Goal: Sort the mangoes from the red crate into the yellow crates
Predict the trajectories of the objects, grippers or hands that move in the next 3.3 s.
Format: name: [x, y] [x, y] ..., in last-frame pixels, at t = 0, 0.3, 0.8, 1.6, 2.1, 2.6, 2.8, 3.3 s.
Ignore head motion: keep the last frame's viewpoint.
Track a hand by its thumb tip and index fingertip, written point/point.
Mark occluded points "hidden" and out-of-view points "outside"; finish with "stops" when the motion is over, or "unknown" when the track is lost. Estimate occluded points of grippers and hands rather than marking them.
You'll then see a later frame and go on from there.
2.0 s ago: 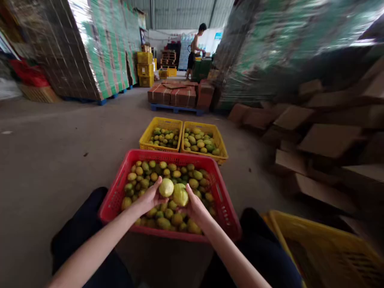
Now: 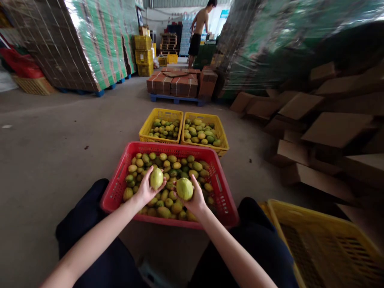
small pale green mango: [156, 178] [157, 180] [153, 180] [166, 180] hidden hidden hidden hidden
round yellow-green mango: [185, 189] [188, 186] [193, 183] [206, 179] [184, 193] [191, 166] [199, 135] hidden
left hand: [153, 168]/[159, 169] [154, 171]/[163, 169] [150, 170]/[155, 163] [164, 171]/[171, 175] [149, 206]/[146, 203] [141, 196]/[140, 190] [142, 195]/[141, 189] [143, 201]/[143, 199]
right hand: [188, 175]/[182, 180] [193, 179]/[185, 174] [197, 175]/[193, 170] [211, 172]/[209, 168] [182, 182]/[179, 184] [192, 156]/[188, 158] [208, 142]/[203, 144] [208, 167]/[205, 167]

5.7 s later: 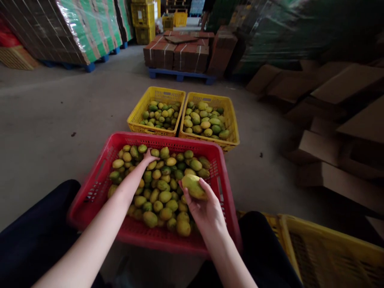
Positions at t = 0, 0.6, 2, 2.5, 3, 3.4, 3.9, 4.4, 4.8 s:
long pale yellow mango: [194, 186] [178, 191] [160, 208] [162, 204] [167, 211] [158, 208] [143, 204] [119, 207] [117, 222]
large light green mango: hidden [142, 163] [135, 203] [142, 197] [127, 191] [128, 206] [132, 221] [140, 228] [146, 217]
left hand: [160, 159]/[157, 152] [136, 162]/[146, 167] [136, 226]/[138, 189] [138, 189]/[147, 191] [126, 185]/[138, 184] [123, 184]/[135, 190] [131, 196]/[147, 192] [109, 189]/[127, 199] [107, 209]/[127, 208]
right hand: [197, 179]/[198, 178] [169, 193]/[176, 183] [149, 220]/[161, 195] [163, 187]/[156, 199] [173, 192]/[161, 196] [157, 198]/[157, 188] [119, 237]/[134, 205] [128, 241]/[141, 209] [135, 227]/[149, 202]

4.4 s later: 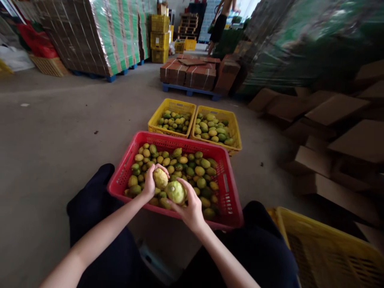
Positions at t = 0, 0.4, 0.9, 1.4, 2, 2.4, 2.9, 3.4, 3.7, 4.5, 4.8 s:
long pale yellow mango: [160, 178] [163, 184] [158, 180] [162, 180] [171, 177] [171, 177] [166, 182] [162, 177] stops
large light green mango: [176, 192] [178, 188] [181, 184] [181, 188] [187, 182] [189, 181] [188, 188] [185, 186] [186, 187] stops
left hand: [154, 164]/[164, 174] [159, 173]/[166, 178] [152, 168]/[157, 172] [159, 172]/[165, 176] [177, 185]/[170, 170] [176, 186]/[171, 171] [165, 171]/[169, 174] [162, 168]/[165, 170] [161, 170]/[169, 172] [160, 170]/[168, 167] [160, 169]/[168, 170]
right hand: [167, 201]/[177, 180] [169, 194]/[180, 178] [183, 182]/[182, 177] [185, 181]/[179, 182] [181, 187]/[192, 176] [184, 187]/[196, 175] [191, 177]/[186, 177] [189, 176]/[185, 176] [190, 176]/[187, 178] [186, 180]/[181, 180] [186, 179]/[183, 180]

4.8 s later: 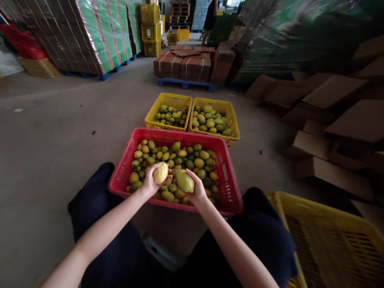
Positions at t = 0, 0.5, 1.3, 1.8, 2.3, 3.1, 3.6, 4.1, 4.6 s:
long pale yellow mango: [160, 173] [163, 172] [169, 169] [160, 171] [162, 174] [163, 114] hidden hidden hidden
large light green mango: [184, 181] [186, 179] [186, 172] [190, 178] [190, 179] [197, 176] [177, 194] hidden hidden
right hand: [185, 171]/[182, 172] [189, 171]/[182, 173] [180, 182]/[188, 164] [194, 169]/[186, 164] [197, 167]/[191, 162] [202, 168]/[198, 166] [177, 183]/[175, 184] [218, 146]/[215, 145] [214, 156]/[213, 152]

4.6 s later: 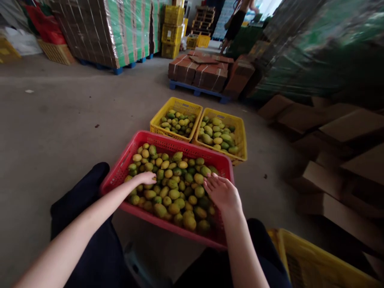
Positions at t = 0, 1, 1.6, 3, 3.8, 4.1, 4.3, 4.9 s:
large green oval mango: hidden [198, 186] [204, 189] [194, 182] [186, 190] [186, 189] [185, 190] [180, 193]
small yellow mango: hidden hidden hidden [166, 176] [164, 180] stops
left hand: [156, 182]/[156, 180] [182, 165]/[184, 161] [143, 162]/[142, 154] [167, 179]/[168, 169] [167, 194]/[168, 172] [169, 199]/[170, 178] [168, 199]/[170, 177] [165, 174]/[168, 178]
right hand: [216, 179]/[215, 175] [200, 172]/[194, 173] [206, 175]/[203, 178] [201, 182]/[198, 178] [183, 195]/[190, 183] [183, 196]/[191, 185] [180, 196]/[191, 183] [184, 182]/[179, 185]

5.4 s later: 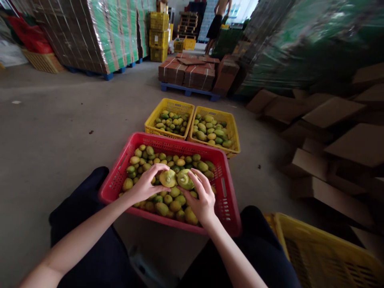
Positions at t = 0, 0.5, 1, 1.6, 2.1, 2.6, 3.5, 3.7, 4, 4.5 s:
large green oval mango: [185, 179] [186, 176] [181, 188] [184, 188] [185, 191] [185, 191] [183, 189] [185, 189] [183, 186] [187, 182]
small yellow mango: [168, 178] [168, 175] [161, 178] [157, 178] [155, 178] [153, 175] [150, 175] [152, 177] [156, 173] [158, 176]
left hand: [170, 189]/[169, 171] [168, 182]/[169, 166] [164, 172]/[166, 175] [158, 168]/[164, 171] [155, 167]/[160, 170] [151, 165]/[156, 167] [149, 165]/[151, 167] [147, 168]/[156, 168] [152, 168]/[160, 169] [154, 171]/[161, 171]
right hand: [184, 187]/[186, 173] [183, 184]/[188, 167] [185, 174]/[180, 178] [187, 173]/[182, 177] [185, 175]/[180, 180] [185, 178]/[181, 181] [183, 177]/[181, 178] [186, 177]/[180, 178] [185, 176]/[182, 178] [190, 174]/[186, 174]

